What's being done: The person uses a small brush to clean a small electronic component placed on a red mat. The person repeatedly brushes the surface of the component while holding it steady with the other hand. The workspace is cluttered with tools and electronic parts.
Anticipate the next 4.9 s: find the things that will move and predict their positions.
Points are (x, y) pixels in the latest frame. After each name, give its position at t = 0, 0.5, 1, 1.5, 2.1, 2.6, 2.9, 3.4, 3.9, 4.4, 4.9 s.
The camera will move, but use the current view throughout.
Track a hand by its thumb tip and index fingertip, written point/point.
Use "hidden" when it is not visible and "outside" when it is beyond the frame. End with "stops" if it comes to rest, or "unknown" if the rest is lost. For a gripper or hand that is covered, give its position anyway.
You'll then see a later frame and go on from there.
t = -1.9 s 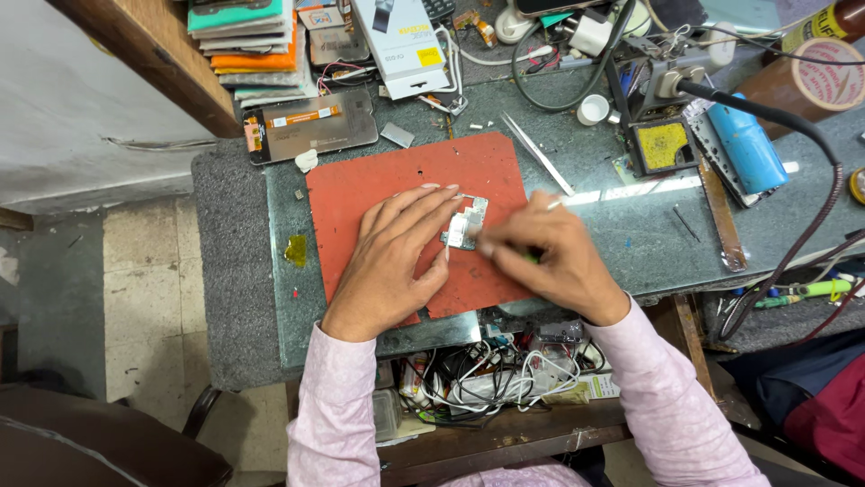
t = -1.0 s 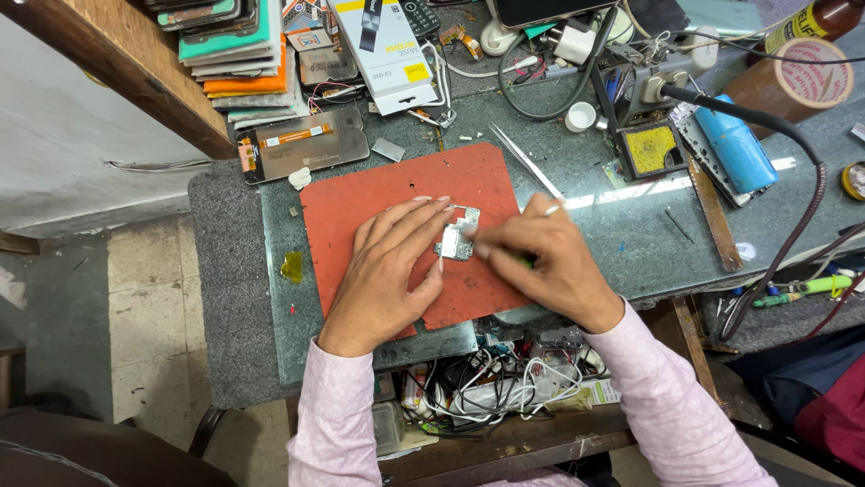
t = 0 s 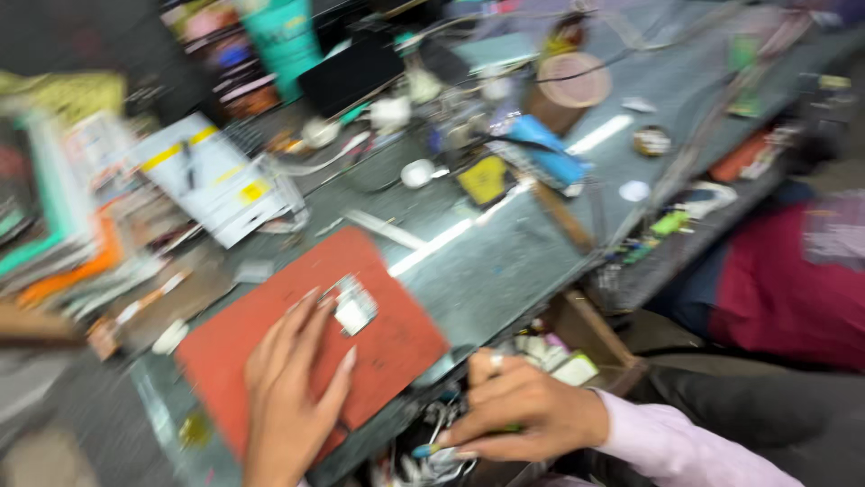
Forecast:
small green brush with blue head: (469, 440) (404, 296) (372, 301) (371, 307) (364, 318) (345, 317) (339, 313) (338, 319) (341, 327) (346, 310) (349, 311)
left hand: (347, 359)/(323, 301) (343, 349)/(293, 293) (337, 344)/(289, 285) (336, 350)/(290, 289) (334, 349)/(293, 291) stops
right hand: (463, 449)/(449, 433) (404, 316)/(387, 285) (379, 315)/(354, 294) (377, 317)/(356, 303) (368, 327)/(348, 308) (355, 329)/(334, 305) (347, 329)/(324, 302) (351, 338)/(326, 312) (356, 344)/(332, 321) (354, 326)/(334, 305) (356, 324)/(335, 304)

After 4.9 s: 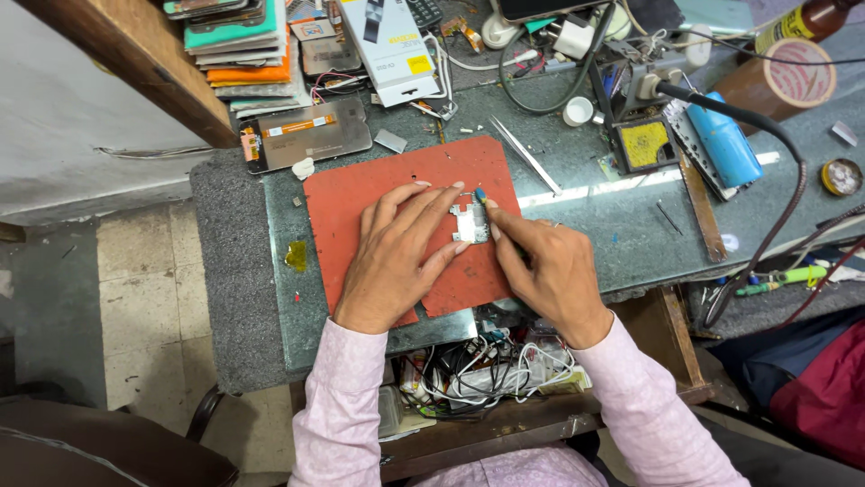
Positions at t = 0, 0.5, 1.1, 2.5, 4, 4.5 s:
small green brush with blue head: (499, 221) (501, 225) (503, 248) (501, 264) (487, 236) (489, 221)
right hand: (499, 235)/(489, 208) (505, 242)/(496, 213) (506, 255)/(495, 223) (505, 277)/(492, 245) (490, 249)/(480, 222) (489, 239)/(479, 212)

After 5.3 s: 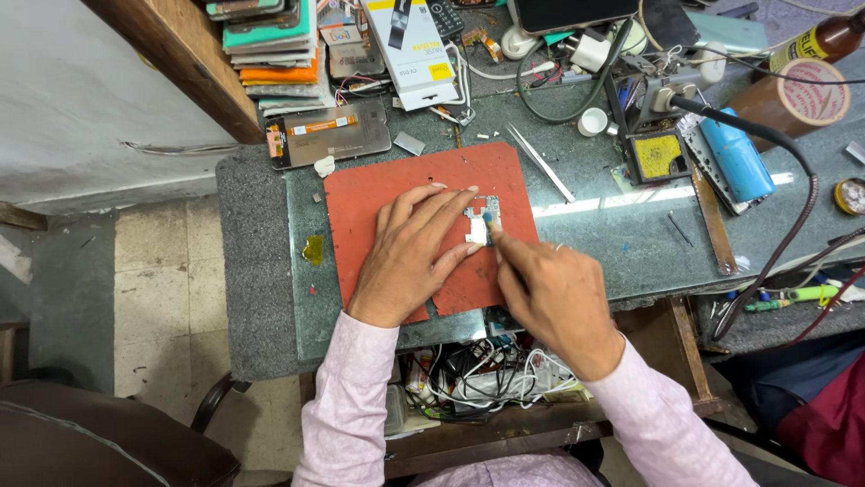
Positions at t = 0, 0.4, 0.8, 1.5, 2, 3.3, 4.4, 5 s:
small green brush with blue head: (499, 241) (499, 250) (500, 234) (502, 224) (502, 247) (509, 229) (516, 244) (505, 233)

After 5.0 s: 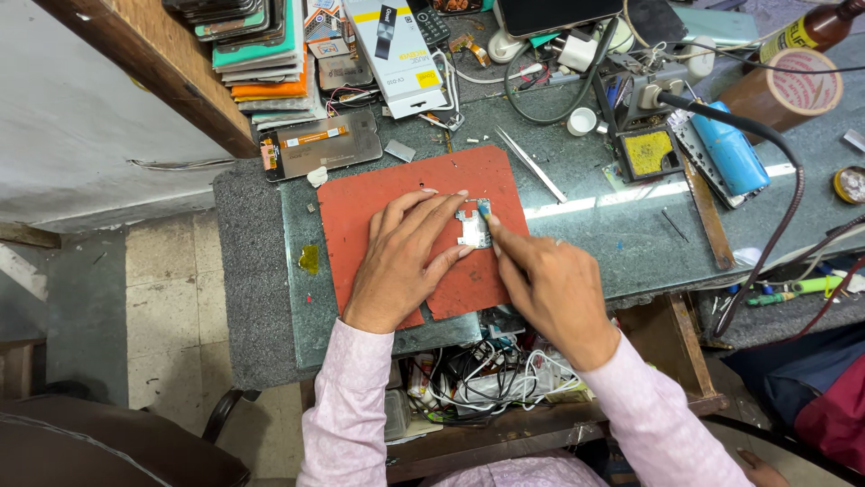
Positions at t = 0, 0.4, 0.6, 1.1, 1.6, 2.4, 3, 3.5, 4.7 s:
small green brush with blue head: (496, 234) (492, 238) (493, 254) (501, 255) (500, 252) (506, 255) (508, 232) (511, 230) hidden
right hand: (499, 254)/(488, 222) (497, 257)/(486, 226) (498, 266)/(487, 234) (507, 268)/(497, 238) (504, 266)/(493, 235) (512, 268)/(499, 234) (512, 250)/(502, 217) (514, 247)/(502, 211) (725, 445)/(696, 419)

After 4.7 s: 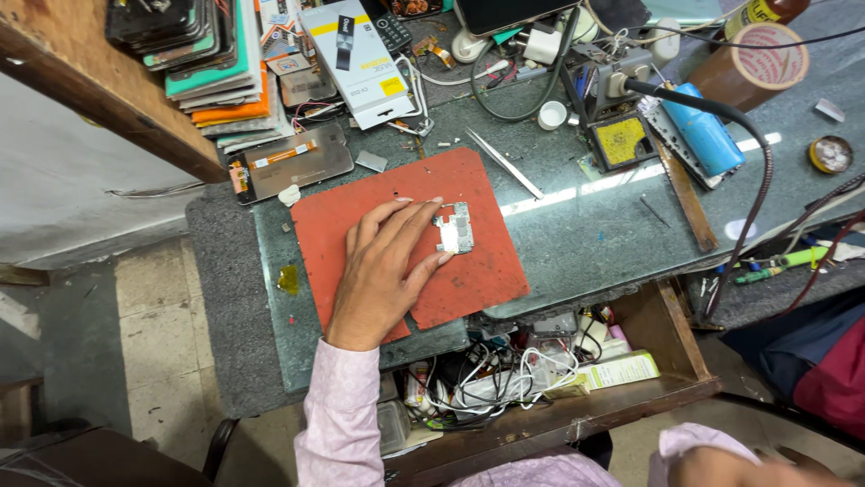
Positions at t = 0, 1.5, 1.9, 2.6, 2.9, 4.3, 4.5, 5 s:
small green brush with blue head: hidden (489, 220) (485, 220) (490, 227) (488, 226) (498, 231) (498, 232) (498, 238)
right hand: (723, 431)/(694, 406) (500, 228)/(485, 211) (499, 234)/(479, 212) (500, 233)/(480, 219) (501, 235)/(475, 218) (491, 242)/(475, 218) stops

